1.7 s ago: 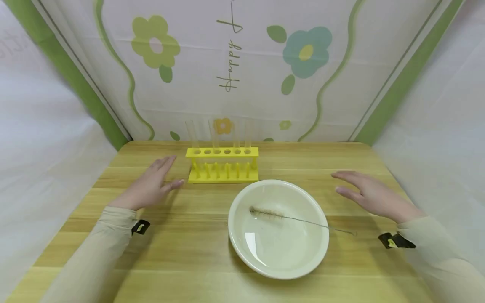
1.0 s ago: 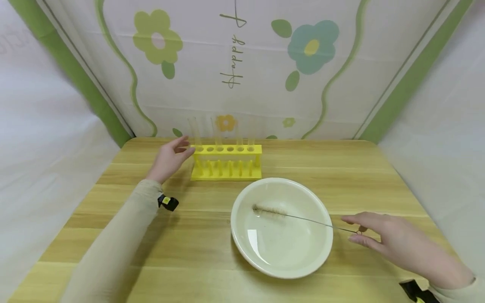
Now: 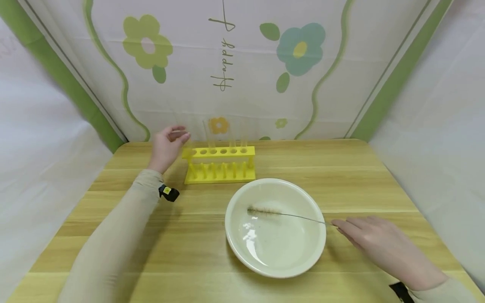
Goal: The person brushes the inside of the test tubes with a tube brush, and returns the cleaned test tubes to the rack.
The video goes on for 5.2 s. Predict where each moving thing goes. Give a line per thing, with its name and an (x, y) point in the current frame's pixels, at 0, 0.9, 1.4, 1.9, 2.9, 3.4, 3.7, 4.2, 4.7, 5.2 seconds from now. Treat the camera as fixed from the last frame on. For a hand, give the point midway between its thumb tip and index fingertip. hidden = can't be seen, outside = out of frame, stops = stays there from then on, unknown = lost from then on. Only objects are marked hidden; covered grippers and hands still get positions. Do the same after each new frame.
wire tube brush: (296, 215) (310, 209) (311, 205) (310, 207) (295, 211) (283, 210) (280, 211) (277, 210) (273, 210) (254, 209)
clear glass test tube: (183, 132) (200, 181) (206, 189) (209, 190) (213, 193) (212, 193) (212, 194) (214, 195) (217, 195) (235, 201)
left hand: (187, 131) (194, 182) (200, 190) (204, 192) (207, 187) (204, 185) (204, 185) (207, 187) (213, 189) (230, 196)
right hand: (342, 229) (373, 219) (379, 222) (374, 223) (353, 228) (340, 228) (336, 228) (332, 226) (328, 226) (308, 228)

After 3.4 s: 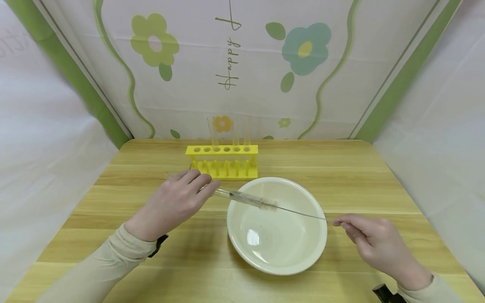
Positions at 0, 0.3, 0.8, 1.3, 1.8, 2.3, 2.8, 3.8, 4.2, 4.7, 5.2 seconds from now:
wire tube brush: (285, 209) (282, 210) (279, 209) (276, 208) (256, 207) (249, 201) (247, 199) (252, 200) (254, 200) (260, 199) (266, 199)
clear glass test tube: (215, 190) (216, 190) (218, 191) (221, 191) (238, 198) (241, 197) (237, 197) (232, 195) (229, 195) (227, 193) (223, 191)
left hand: (208, 182) (208, 182) (211, 184) (217, 186) (233, 194) (237, 191) (229, 193) (223, 193) (220, 193) (217, 190) (216, 189)
right hand: (342, 228) (337, 228) (333, 226) (329, 225) (309, 227) (304, 213) (305, 198) (305, 202) (311, 203) (317, 207) (324, 210)

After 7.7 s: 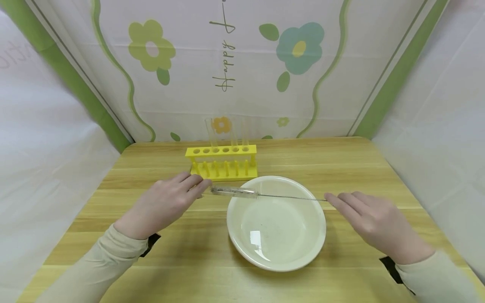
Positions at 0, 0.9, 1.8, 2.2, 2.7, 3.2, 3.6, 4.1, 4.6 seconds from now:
wire tube brush: (271, 195) (268, 200) (245, 198) (240, 198) (241, 199) (256, 198) (263, 201) (268, 202) (273, 204)
clear glass test tube: (209, 189) (214, 195) (226, 193) (230, 195) (232, 196) (226, 190) (224, 191) (220, 190) (217, 190)
left hand: (202, 189) (211, 191) (222, 190) (227, 191) (228, 192) (223, 187) (220, 187) (215, 186) (213, 186)
right hand: (340, 200) (335, 205) (314, 212) (294, 215) (295, 215) (307, 215) (319, 220) (325, 220) (331, 222)

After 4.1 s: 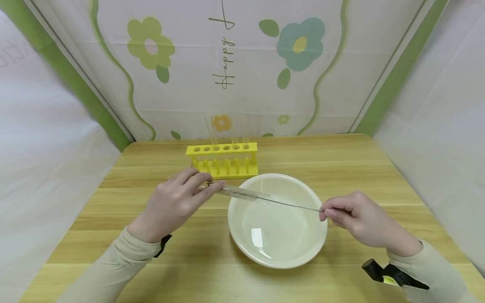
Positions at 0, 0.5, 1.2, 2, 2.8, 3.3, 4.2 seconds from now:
wire tube brush: (269, 200) (273, 202) (276, 203) (272, 198) (268, 202) (254, 206) (240, 201)
clear glass test tube: (220, 189) (218, 188) (216, 188) (211, 186) (209, 189) (223, 195) (232, 196)
left hand: (215, 185) (213, 185) (211, 185) (208, 182) (207, 186) (220, 192) (228, 193)
right hand: (326, 218) (332, 220) (336, 221) (331, 210) (336, 209) (324, 212) (294, 216)

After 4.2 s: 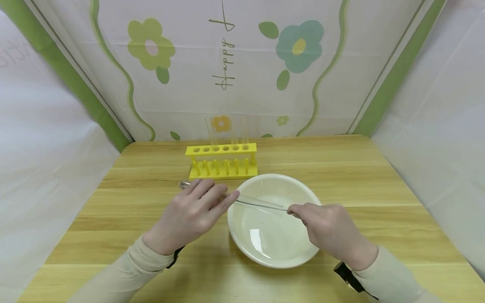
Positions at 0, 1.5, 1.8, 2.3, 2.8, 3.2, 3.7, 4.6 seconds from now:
wire tube brush: (239, 201) (267, 199) (273, 199) (283, 200) (304, 202) (322, 202) (316, 203) (310, 203)
clear glass test tube: (232, 196) (230, 182) (224, 179) (225, 179) (222, 181) (219, 177) (231, 190) (179, 139)
left hand: (229, 193) (217, 183) (214, 182) (213, 181) (208, 179) (215, 181) (232, 189) (187, 131)
right hand: (293, 215) (320, 214) (323, 214) (335, 215) (357, 212) (374, 207) (368, 208) (363, 213)

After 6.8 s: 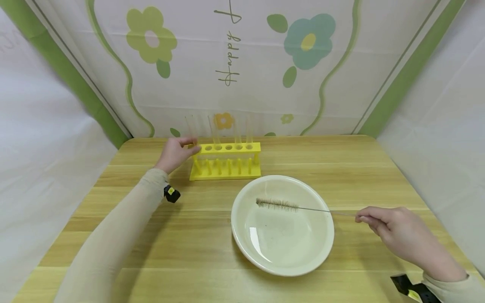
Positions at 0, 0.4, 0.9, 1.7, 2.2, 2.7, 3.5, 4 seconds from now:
wire tube brush: (308, 209) (309, 210) (302, 219) (303, 220) (314, 208) (318, 209) (311, 210) (295, 216)
clear glass test tube: (217, 141) (217, 141) (217, 141) (216, 130) (215, 131) (211, 190) (216, 194) (218, 194)
left hand: (198, 144) (194, 139) (216, 134) (218, 125) (222, 126) (219, 194) (223, 196) (224, 192)
right hand: (361, 221) (362, 223) (350, 225) (350, 228) (372, 224) (375, 225) (374, 224) (370, 225)

